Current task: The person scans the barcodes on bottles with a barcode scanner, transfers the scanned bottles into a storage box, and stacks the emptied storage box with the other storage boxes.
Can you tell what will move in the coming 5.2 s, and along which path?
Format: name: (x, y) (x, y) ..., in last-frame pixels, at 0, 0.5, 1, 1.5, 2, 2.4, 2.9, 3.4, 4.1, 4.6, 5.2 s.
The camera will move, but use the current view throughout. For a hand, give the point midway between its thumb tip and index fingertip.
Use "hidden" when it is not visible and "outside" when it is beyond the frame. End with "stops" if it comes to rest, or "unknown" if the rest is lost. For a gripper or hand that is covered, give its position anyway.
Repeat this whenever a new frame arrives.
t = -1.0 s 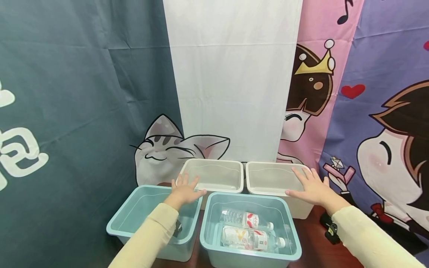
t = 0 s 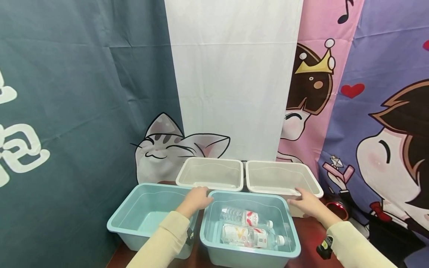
blue storage box containing bottles: (250, 227) (250, 227) (250, 227) (252, 227) (258, 228) stops
left hand: (210, 196) (212, 198) (213, 198) (211, 191) (212, 188) (209, 188) (219, 196) (217, 202) (221, 203) (220, 203) (223, 204)
right hand: (293, 196) (289, 205) (287, 210) (288, 210) (294, 211) (298, 207) (299, 204) (295, 203) (292, 201) (286, 195) (276, 191)

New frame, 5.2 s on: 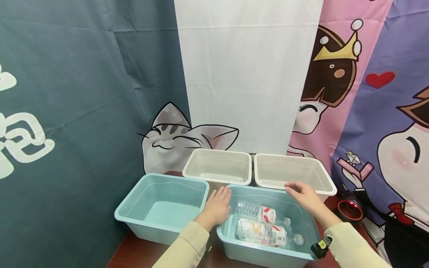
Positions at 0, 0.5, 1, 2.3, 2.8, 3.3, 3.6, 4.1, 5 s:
right hand: (286, 188) (276, 188) (268, 197) (265, 217) (265, 217) (270, 219) (276, 223) unknown

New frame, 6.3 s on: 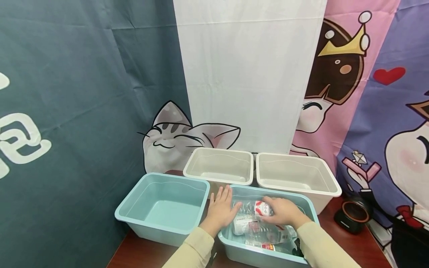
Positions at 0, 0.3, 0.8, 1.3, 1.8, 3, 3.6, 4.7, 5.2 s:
clear water bottle with red and white label: (257, 208) (259, 204) (262, 200) (265, 194) (274, 180) (284, 174) (289, 173) stops
right hand: (261, 212) (262, 208) (266, 203) (268, 198) (277, 186) (285, 182) (292, 181) stops

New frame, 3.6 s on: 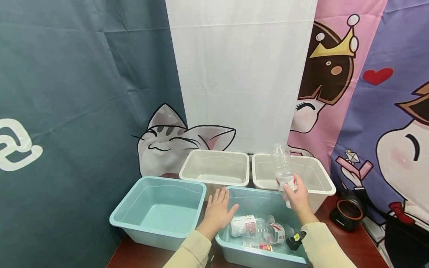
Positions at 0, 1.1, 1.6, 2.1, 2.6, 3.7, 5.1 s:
clear water bottle with red and white label: (284, 173) (288, 173) (287, 174) (287, 174) (290, 175) (301, 172) (326, 178)
right hand: (287, 181) (290, 182) (287, 180) (288, 182) (293, 180) (298, 178) (322, 177)

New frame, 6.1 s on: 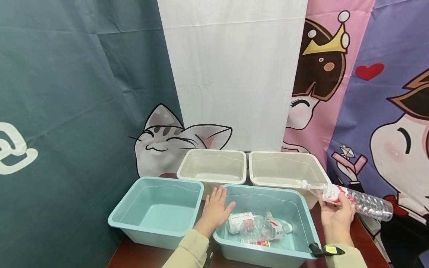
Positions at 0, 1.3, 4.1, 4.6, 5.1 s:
clear water bottle with red and white label: (349, 199) (359, 219) (355, 226) (358, 217) (361, 207)
right hand: (342, 192) (353, 209) (350, 215) unknown

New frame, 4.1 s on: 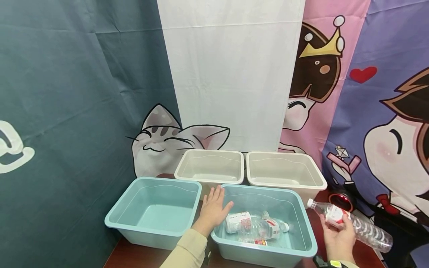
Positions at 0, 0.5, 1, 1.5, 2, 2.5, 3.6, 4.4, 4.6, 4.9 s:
clear water bottle with red and white label: (350, 224) (352, 215) (355, 206) (347, 193) (333, 183) (317, 178) (296, 173) (291, 171) stops

